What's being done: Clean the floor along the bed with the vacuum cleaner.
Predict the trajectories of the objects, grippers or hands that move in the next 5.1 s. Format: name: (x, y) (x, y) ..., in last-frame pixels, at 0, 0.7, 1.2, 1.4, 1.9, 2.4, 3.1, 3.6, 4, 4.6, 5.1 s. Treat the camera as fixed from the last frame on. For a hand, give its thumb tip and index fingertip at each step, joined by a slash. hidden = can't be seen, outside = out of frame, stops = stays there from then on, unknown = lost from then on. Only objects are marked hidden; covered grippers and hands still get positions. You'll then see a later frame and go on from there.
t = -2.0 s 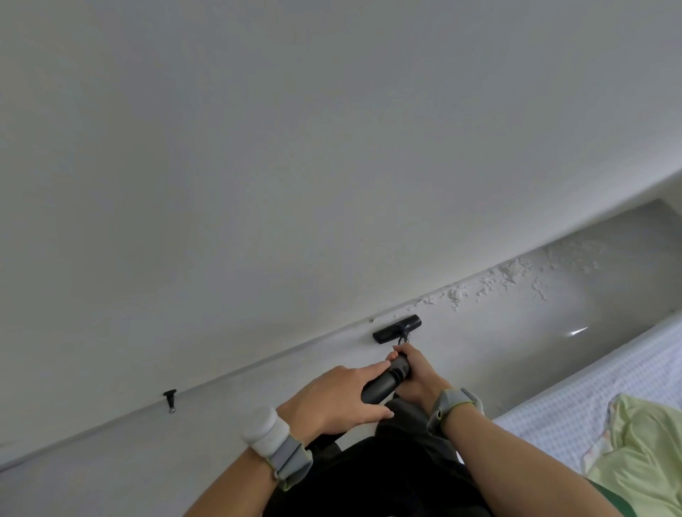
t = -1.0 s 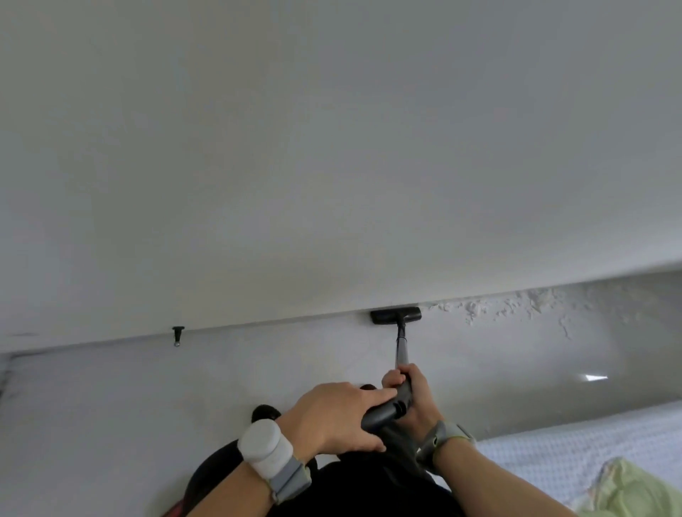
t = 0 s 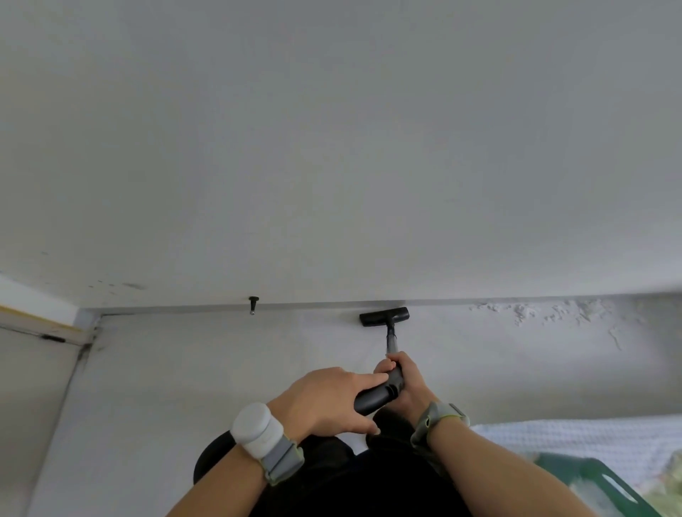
black vacuum cleaner wand with floor nozzle: (393, 379) (433, 368) (412, 357) (457, 346) (570, 309) (579, 303) (574, 282) (611, 291) (630, 281) (583, 282) (556, 271)
left hand: (381, 418)/(391, 364) (423, 397)/(428, 348) (411, 389)/(412, 338) (459, 373)/(462, 327) (582, 331)/(575, 293) (591, 322)/(584, 285) (572, 285)/(584, 264) (627, 291)/(625, 274) (651, 283)/(645, 261) (604, 285)/(599, 261) (568, 278)/(563, 251)
right hand: (384, 357)/(392, 365) (420, 352)/(428, 356) (399, 340)/(406, 345) (442, 330)/(450, 335) (547, 300)/(557, 303) (555, 293)/(564, 297) (559, 275)/(567, 278) (586, 289)/(595, 291) (601, 280)/(610, 282) (557, 281)/(564, 283) (536, 266)/(545, 268)

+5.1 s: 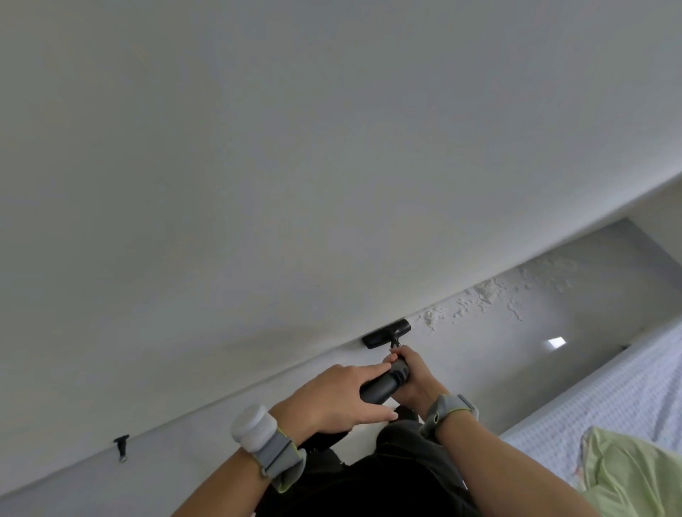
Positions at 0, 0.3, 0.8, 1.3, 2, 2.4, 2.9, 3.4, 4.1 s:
black vacuum cleaner wand with floor nozzle: (399, 371) (460, 349) (525, 329) (504, 346) (510, 413) (519, 375) (484, 360) (502, 422) (437, 408)
left hand: (397, 409)/(395, 353) (469, 383)/(457, 334) (545, 357)/(523, 317) (525, 376)/(503, 331) (521, 454)/(511, 395) (536, 408)/(519, 357) (508, 393)/(486, 345) (511, 463)/(498, 400) (451, 455)/(435, 391)
right hand: (387, 352)/(394, 356) (443, 335)/(450, 339) (502, 318)/(511, 322) (479, 333)/(488, 337) (487, 389)/(496, 396) (496, 359)/(507, 363) (458, 347)/(468, 350) (479, 398)/(491, 405) (416, 384)/(424, 391)

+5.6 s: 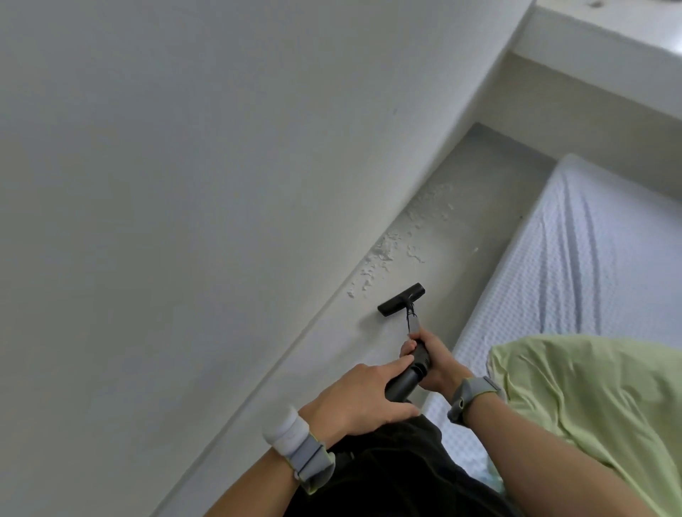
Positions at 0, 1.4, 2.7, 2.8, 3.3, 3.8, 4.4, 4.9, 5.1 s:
black vacuum cleaner wand with floor nozzle: (420, 357) (374, 301) (342, 361) (336, 374) (279, 447) (335, 358) (399, 312) (347, 361) (343, 358)
left hand: (420, 405)/(412, 346) (387, 329)/(362, 293) (348, 405)/(326, 350) (340, 424)/(320, 364) outside/(259, 441) (336, 406)/(320, 351) (407, 348)/(387, 302) (353, 406)/(333, 351) (349, 404)/(328, 350)
right hand: (405, 336)/(411, 341) (357, 301)/(361, 299) (328, 348)/(334, 348) (322, 358)/(329, 359) (274, 414)/(279, 420) (324, 341)/(330, 344) (384, 302)/(390, 303) (332, 344)/(338, 347) (330, 340)/(336, 343)

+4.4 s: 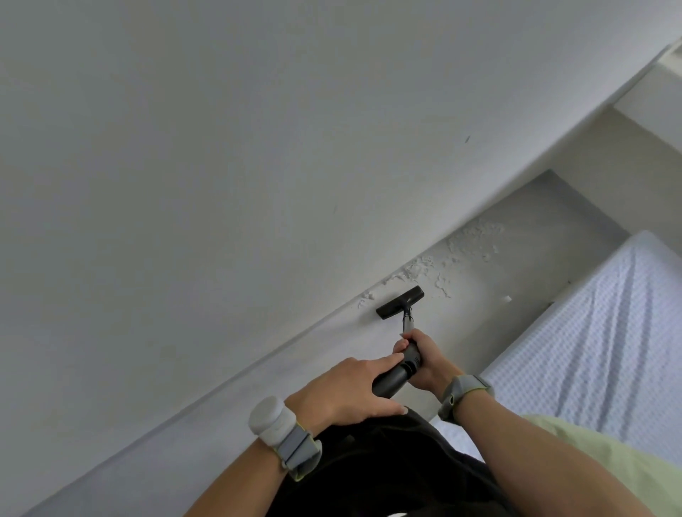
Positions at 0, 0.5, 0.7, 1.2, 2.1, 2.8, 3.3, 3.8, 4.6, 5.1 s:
black vacuum cleaner wand with floor nozzle: (411, 357) (340, 389) (338, 384) (431, 333) (341, 367) (394, 338) (458, 287) (488, 298) (506, 269) (490, 265)
left hand: (407, 402)/(402, 343) (330, 443)/(330, 375) (327, 440)/(325, 372) (435, 370)/(425, 318) (336, 414)/(332, 354) (393, 377)/(387, 323) (469, 314)/(454, 273) (490, 319)/(491, 279) (519, 283)/(508, 249) (508, 282)/(491, 249)
right hand: (398, 338)/(405, 342) (332, 362)/(337, 368) (332, 358)/(336, 363) (414, 316)/(422, 320) (332, 351)/(339, 353) (381, 322)/(387, 327) (438, 279)/(446, 281) (471, 288)/(476, 292) (485, 266)/(491, 267) (468, 266)/(473, 265)

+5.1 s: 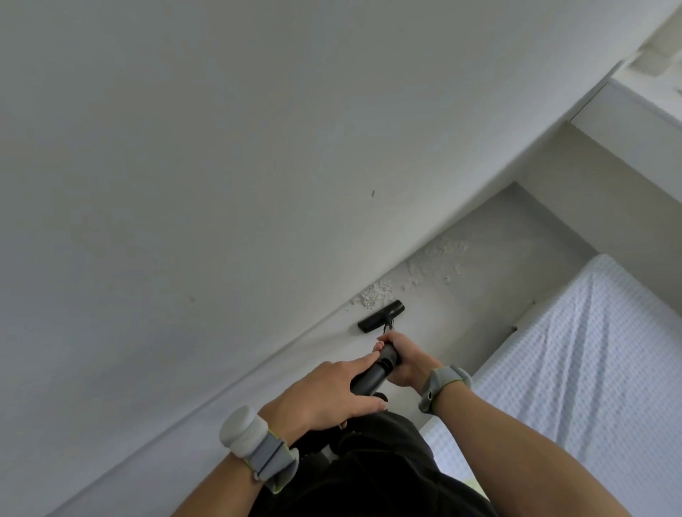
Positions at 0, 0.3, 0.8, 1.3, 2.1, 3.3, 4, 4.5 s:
black vacuum cleaner wand with floor nozzle: (388, 355) (351, 385) (341, 373) (404, 323) (341, 378) (424, 335) (362, 381) (403, 344)
left hand: (387, 401)/(381, 343) (341, 439)/(341, 368) (329, 429)/(325, 361) (405, 359)/(393, 309) (330, 429)/(330, 363) (430, 374)/(417, 323) (354, 428)/(355, 365) (403, 385)/(395, 329)
right hand: (376, 343)/(379, 344) (344, 362)/(348, 365) (336, 347)/(339, 353) (390, 308)/(396, 311) (334, 353)/(338, 359) (409, 322)/(414, 324) (354, 360)/(359, 363) (391, 329)/(396, 332)

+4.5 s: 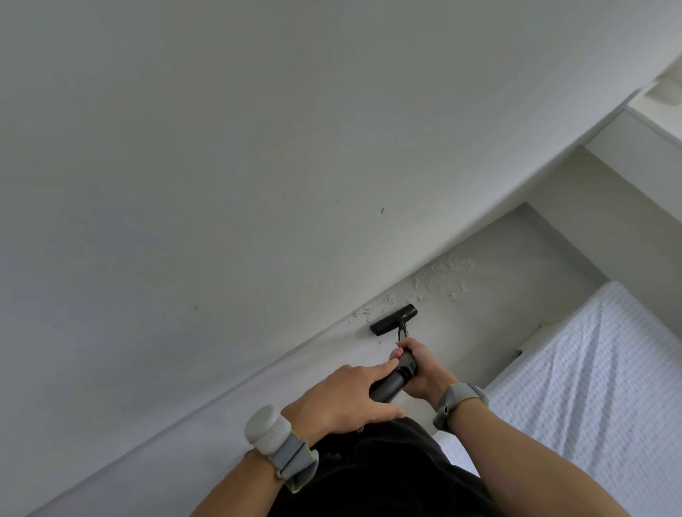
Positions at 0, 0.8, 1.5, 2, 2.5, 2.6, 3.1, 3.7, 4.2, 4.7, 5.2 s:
black vacuum cleaner wand with floor nozzle: (406, 364) (327, 389) (420, 339) (397, 360) (374, 457) (373, 465) (368, 409) (369, 393) (297, 436) (362, 387) (451, 328)
left hand: (404, 406)/(399, 348) (312, 444)/(315, 377) (423, 381)/(410, 328) (399, 406)/(388, 347) outside/(367, 442) outside/(367, 449) (353, 462)/(359, 394) (361, 449)/(356, 381) (277, 511)/(282, 426) (354, 441)/(353, 375) (452, 362)/(446, 314)
right hand: (394, 346)/(400, 350) (321, 366)/(326, 372) (405, 325)/(411, 328) (384, 340)/(391, 344) (369, 423)/(373, 429) (368, 431)/(371, 438) (362, 384)/(366, 388) (359, 370)/(364, 375) (294, 405)/(298, 411) (353, 364)/(358, 367) (434, 314)/(440, 318)

